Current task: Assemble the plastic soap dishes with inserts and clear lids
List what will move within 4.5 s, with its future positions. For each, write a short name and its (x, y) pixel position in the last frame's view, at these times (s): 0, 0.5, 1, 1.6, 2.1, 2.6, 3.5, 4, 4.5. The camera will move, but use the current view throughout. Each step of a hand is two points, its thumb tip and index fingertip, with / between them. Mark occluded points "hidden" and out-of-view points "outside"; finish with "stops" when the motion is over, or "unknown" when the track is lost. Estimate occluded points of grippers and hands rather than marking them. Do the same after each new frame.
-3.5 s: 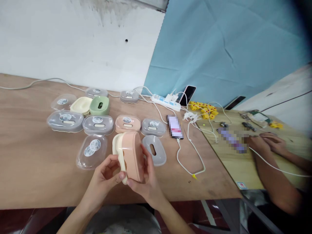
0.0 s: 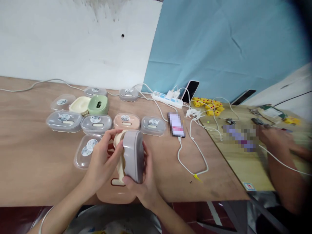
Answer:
pink soap dish shell: (114, 189) (114, 189) (114, 189) (119, 149) (117, 144) (117, 144) (112, 174) (109, 174) (119, 166)
cream soap dish insert: (117, 182) (117, 182) (117, 182) (117, 182) (117, 182) (116, 143) (109, 170) (108, 170) (116, 165)
grey soap dish shell: hidden (125, 162) (123, 165) (155, 154) (145, 151) stops
cream soap dish insert: (120, 156) (116, 164) (119, 164) (158, 154) (149, 151) (148, 151) (146, 152) stops
clear lid with sticker: (87, 151) (87, 151) (87, 151) (87, 151) (87, 151) (88, 154) (90, 161) (100, 169) (114, 163)
left hand: (123, 141)/(123, 133) (111, 149)/(116, 135) (111, 163)/(116, 141) (114, 159)/(133, 149) (102, 155)/(82, 136) unknown

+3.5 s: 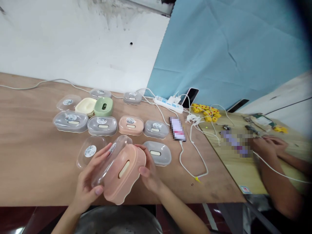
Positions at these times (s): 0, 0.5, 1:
pink soap dish shell: (125, 173) (124, 173) (129, 166)
clear lid with sticker: (110, 160) (119, 168) (127, 163)
left hand: (102, 184)/(109, 154) (111, 193)/(117, 160) (121, 188)/(130, 151)

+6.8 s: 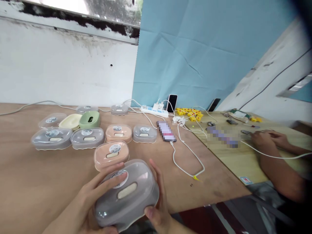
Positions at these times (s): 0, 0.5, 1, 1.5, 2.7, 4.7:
pink soap dish shell: (112, 156) (112, 156) (112, 156) (112, 156) hidden (117, 113)
grey soap dish shell: (127, 194) (129, 192) (124, 193) (130, 193) (148, 110) (132, 113)
cream soap dish insert: (127, 190) (128, 187) (128, 185) hidden (148, 111) (131, 114)
clear lid with sticker: (112, 152) (112, 152) (112, 152) (112, 152) hidden (116, 111)
clear lid with sticker: (125, 187) (127, 185) (123, 186) (130, 186) (149, 108) (132, 111)
green soap dish shell: (90, 119) (90, 119) (90, 119) (90, 119) hidden (86, 100)
left hand: (115, 233)/(124, 178) (116, 229)/(123, 171) (108, 213)/(118, 185) (116, 192)/(135, 185) unknown
right hand: (147, 213)/(148, 160) (147, 196)/(152, 159) (143, 206)/(139, 161) (143, 213)/(127, 167) (152, 122)/(150, 105) unknown

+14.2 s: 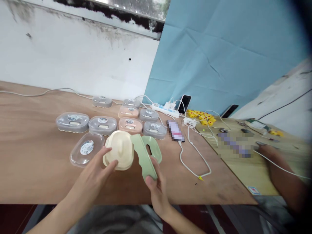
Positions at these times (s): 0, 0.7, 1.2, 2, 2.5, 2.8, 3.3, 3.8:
green soap dish shell: (144, 157) (138, 156) (133, 166) (128, 180) (122, 185) (117, 186) (114, 181) (114, 181)
cream soap dish insert: (120, 150) (127, 163) (125, 175) (123, 179) (122, 182) (117, 184) (115, 179) (115, 179)
cream soap dish insert: (108, 148) (108, 148) (108, 148) (108, 148) (108, 148) (108, 148) (108, 148) (123, 147)
left hand: (106, 166)/(116, 164) (135, 197)/(141, 200) (153, 232)/(157, 224) (121, 181)/(126, 160) (112, 202)/(110, 160) (105, 202)/(111, 185) (93, 154)/(106, 148) (113, 144)/(112, 151)
right hand: (145, 174)/(144, 157) (140, 172)/(140, 159) (135, 193)/(133, 174) (131, 225)/(130, 188) (134, 220)/(123, 189) (132, 213)/(120, 189) (142, 156)/(144, 143) (149, 159)/(155, 141)

